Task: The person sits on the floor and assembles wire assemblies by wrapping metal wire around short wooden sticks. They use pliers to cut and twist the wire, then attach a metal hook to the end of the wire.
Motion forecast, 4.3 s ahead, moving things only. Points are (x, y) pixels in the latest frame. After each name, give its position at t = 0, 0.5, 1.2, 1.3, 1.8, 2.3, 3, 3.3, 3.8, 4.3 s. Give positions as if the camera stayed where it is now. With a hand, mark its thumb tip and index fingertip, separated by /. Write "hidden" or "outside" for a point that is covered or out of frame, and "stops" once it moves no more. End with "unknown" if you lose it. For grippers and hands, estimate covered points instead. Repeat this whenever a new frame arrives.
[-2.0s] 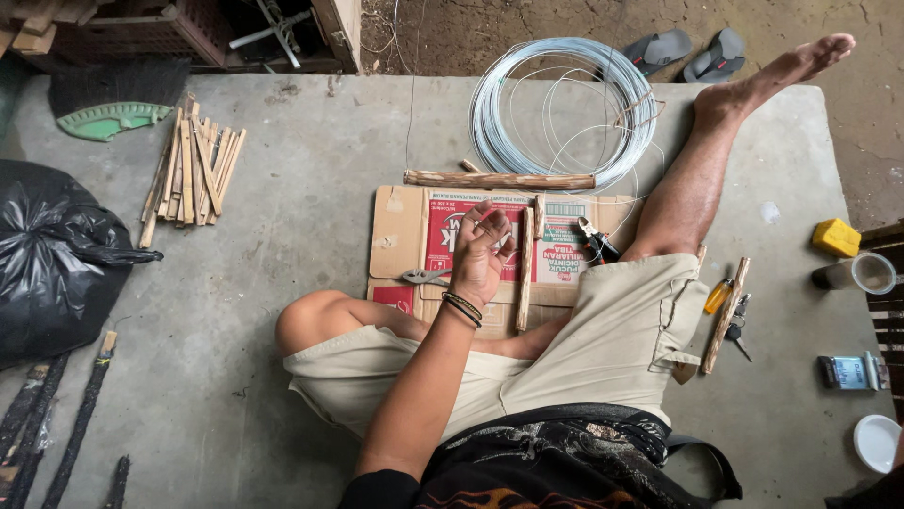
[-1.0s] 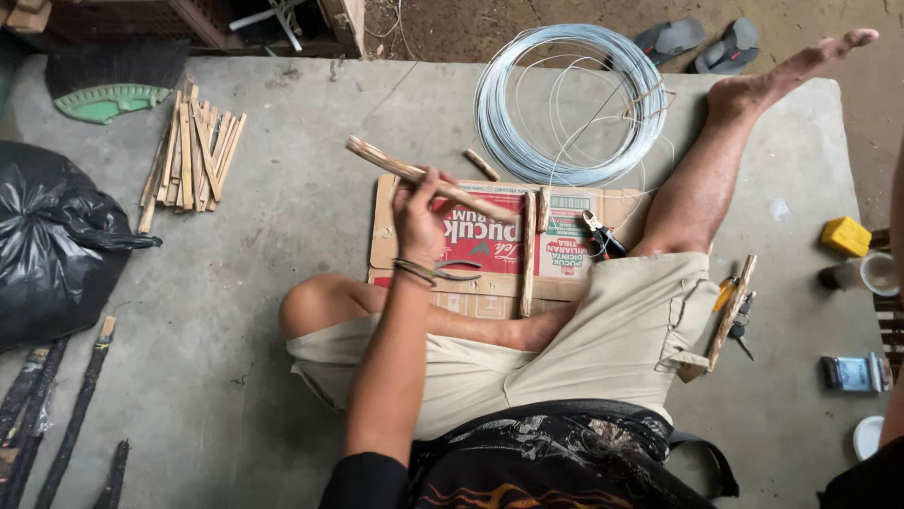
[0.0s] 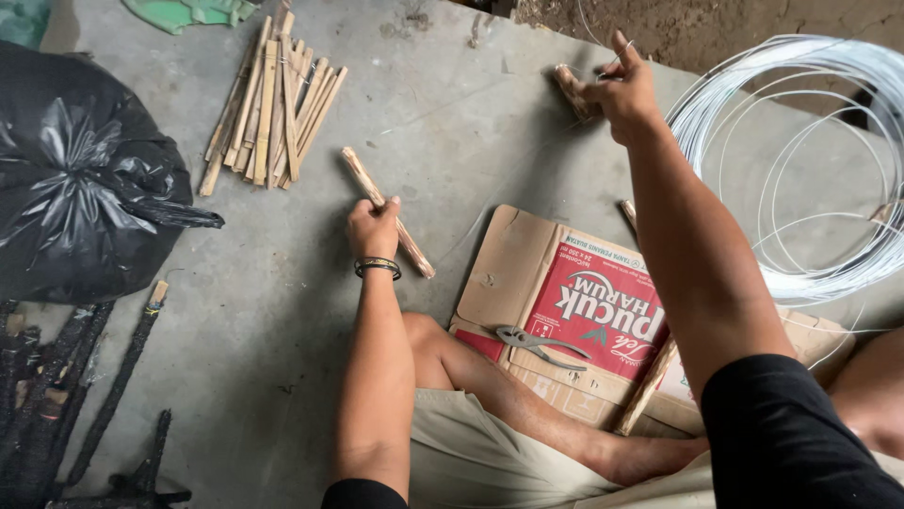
long wooden stick with wire attached: (387, 212) (392, 217) (402, 236) stops
long wooden stick: (648, 385) (648, 385) (648, 385) (648, 385) (648, 385) (654, 337) (638, 325) (633, 322) (625, 328) (614, 323)
grey metal pliers: (537, 345) (537, 345) (533, 362) (558, 365) (677, 464) stops
left hand: (396, 199)/(386, 206) (395, 207)/(364, 211) (508, 267)/(504, 264) (505, 267)/(501, 264) (610, 335)/(606, 325) (624, 333)/(621, 322) (614, 333)/(611, 320) (614, 330)/(612, 316) (583, 294)/(582, 283) (577, 289)/(578, 277)
right hand: (580, 87)/(615, 26) (616, 102)/(620, 95) (528, 366)/(527, 346) (543, 360)/(542, 342) (648, 397)/(656, 381) (621, 381)/(640, 361) (619, 380)/(625, 373) (621, 376)/(625, 365) (663, 358)/(672, 341) (648, 363)/(654, 347)

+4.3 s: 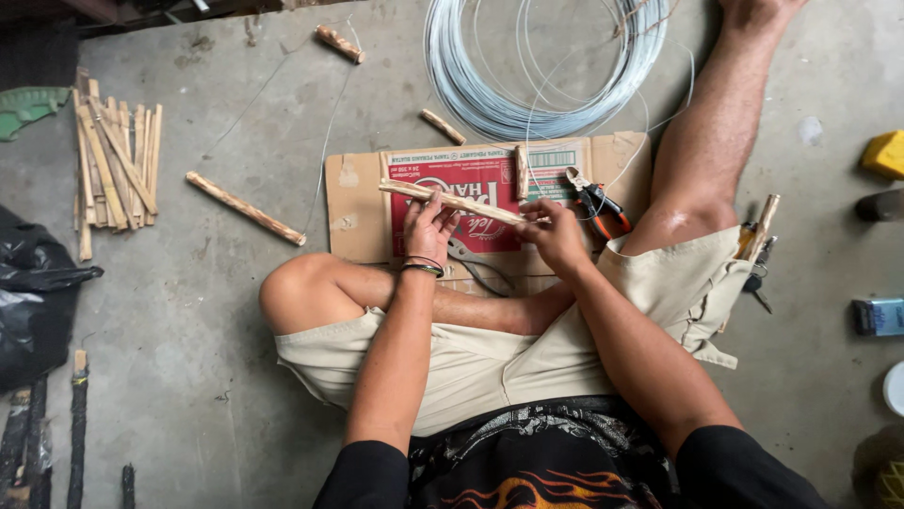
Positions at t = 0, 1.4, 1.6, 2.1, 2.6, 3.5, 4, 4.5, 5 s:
strand of thin metal wire: hidden (523, 206) (526, 227) (509, 236) (528, 234) (572, 80) (624, 217) (554, 352) (432, 284)
left hand: (434, 196)/(436, 187) (465, 216)/(456, 198) (493, 228)/(493, 221) (451, 218)/(448, 203) (435, 211)/(434, 198) (444, 209)/(441, 201) (469, 204)/(468, 198) (607, 337)/(632, 299) (346, 479)/(341, 471)
right hand: (520, 228)/(521, 213) (600, 182)/(607, 171) (570, 212)/(575, 206) (532, 239)/(532, 221) (618, 167)/(626, 160) (756, 119)/(749, 103) outside (560, 398)/(570, 375) (490, 357)/(484, 312)

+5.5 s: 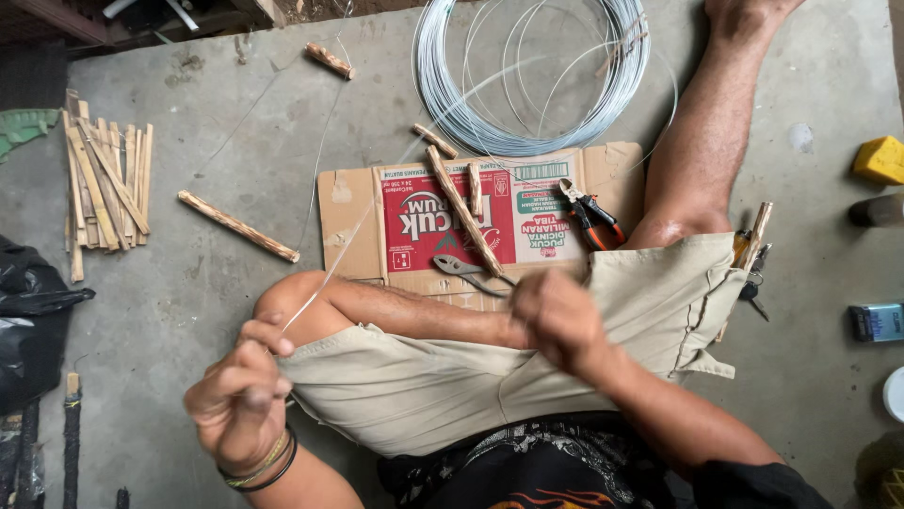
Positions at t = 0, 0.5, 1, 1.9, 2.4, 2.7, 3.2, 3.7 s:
strand of thin metal wire: (353, 233) (355, 225) (390, 207) (430, 167) (387, 239) (412, 246) (375, 282) (382, 315)
left hand: (265, 395)/(279, 390) (97, 387)/(166, 384) (71, 450)/(153, 436) (315, 327)/(328, 350) (300, 277)/(323, 305) (198, 339)/(207, 345) (25, 433)/(73, 426) (335, 342)/(282, 375)
right hand: (506, 316)/(511, 305) (502, 303)/(491, 275) (597, 84)/(581, 92) (694, 25)/(688, 28) (851, 8)/(827, 15) (660, 119)/(641, 128) (625, 132)/(607, 149) (453, 343)/(437, 290)

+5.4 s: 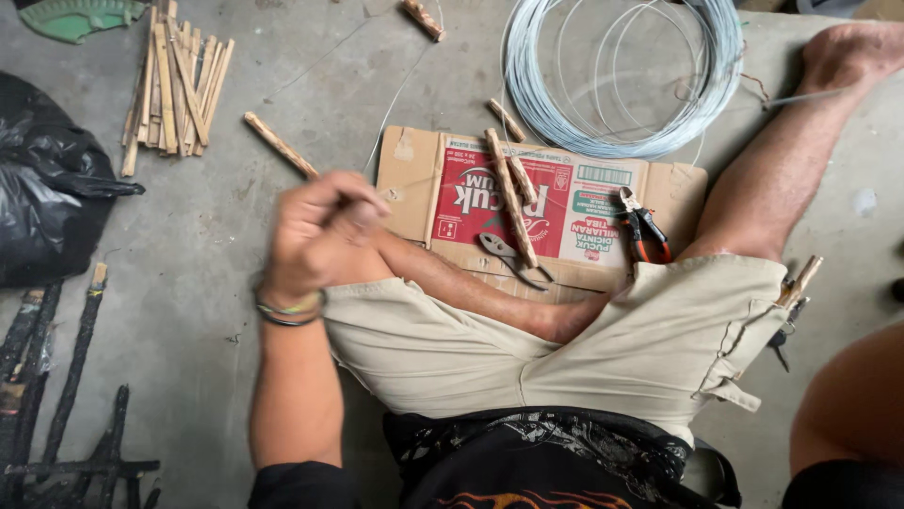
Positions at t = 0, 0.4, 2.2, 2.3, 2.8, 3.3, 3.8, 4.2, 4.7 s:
strand of thin metal wire: (459, 212) (577, 76) (557, 67) (524, 78) (361, 101) (387, 96) (382, 40) (346, 88) (332, 45)
left hand: (364, 208)/(369, 210) (108, 203)/(106, 206) (321, 174)/(317, 180) (337, 169)/(332, 175) (250, 185)/(248, 192) (235, 160)/(221, 154) (274, 158)/(282, 164) (240, 186)/(237, 189) (236, 149)/(229, 150)

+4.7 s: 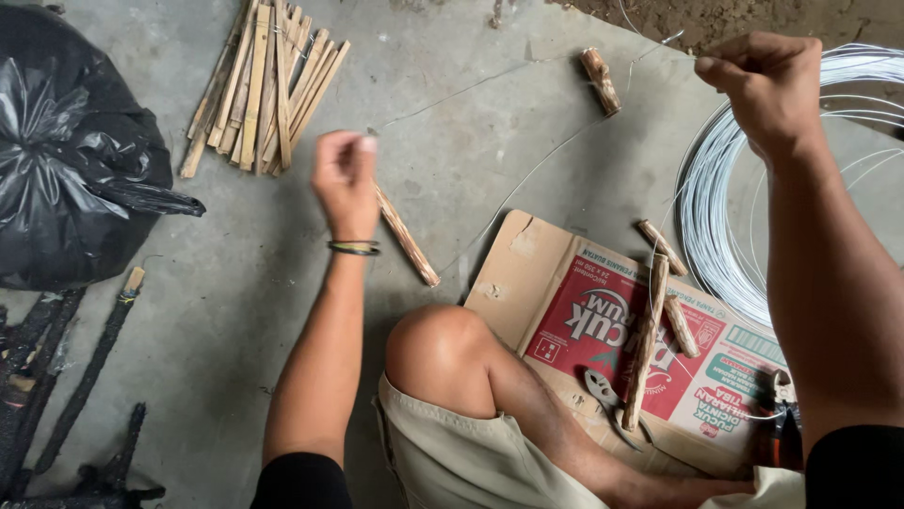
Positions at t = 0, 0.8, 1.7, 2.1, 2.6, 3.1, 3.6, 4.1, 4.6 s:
strand of thin metal wire: (537, 68) (552, 86) (519, 90) (520, 89) (510, 96) (487, 111) (475, 117) (470, 119) (467, 118)
left hand: (368, 140)/(358, 136) (366, 154)/(362, 152) (347, 149)/(343, 154) (347, 151)/(342, 156) (323, 162)/(320, 169) (272, 182)/(271, 186) (261, 194)/(259, 198) (255, 193)/(257, 197) (254, 192)/(254, 197)
right hand: (704, 71)/(707, 64) (745, 61)/(747, 61) (709, 64)/(713, 54) (704, 62)/(710, 52) (701, 58)/(705, 52) (695, 59)/(697, 52) (685, 61)/(688, 53) stops

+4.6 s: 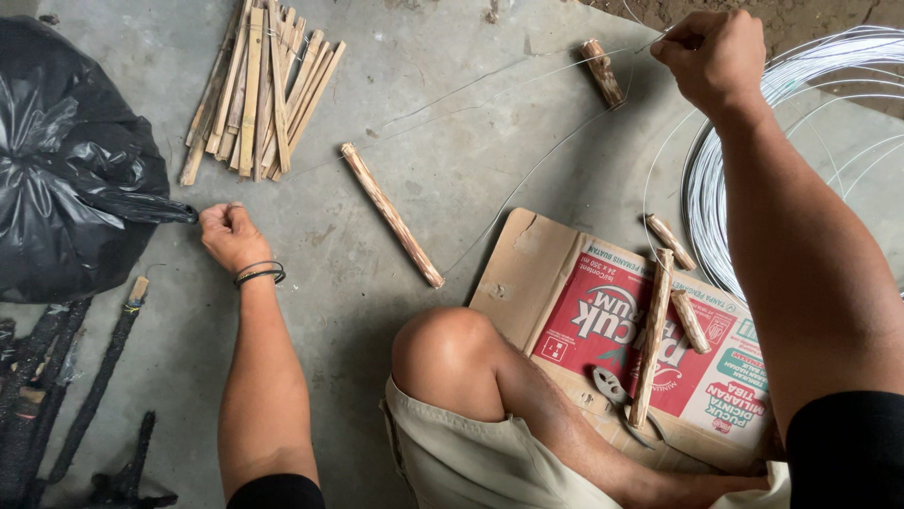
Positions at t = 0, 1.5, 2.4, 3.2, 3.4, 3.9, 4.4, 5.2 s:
grey metal pliers: (620, 402) (620, 402) (620, 402) (620, 402) (620, 402) (620, 402) (614, 380) outside
strand of thin metal wire: (445, 116) outside outside outside outside outside outside outside
left hand: (232, 203)/(232, 208) outside outside outside outside (686, 508)/(693, 495) outside outside
right hand: (663, 48)/(669, 42) outside outside outside outside (725, 398)/(720, 387) (600, 398)/(616, 380) outside/(629, 497)

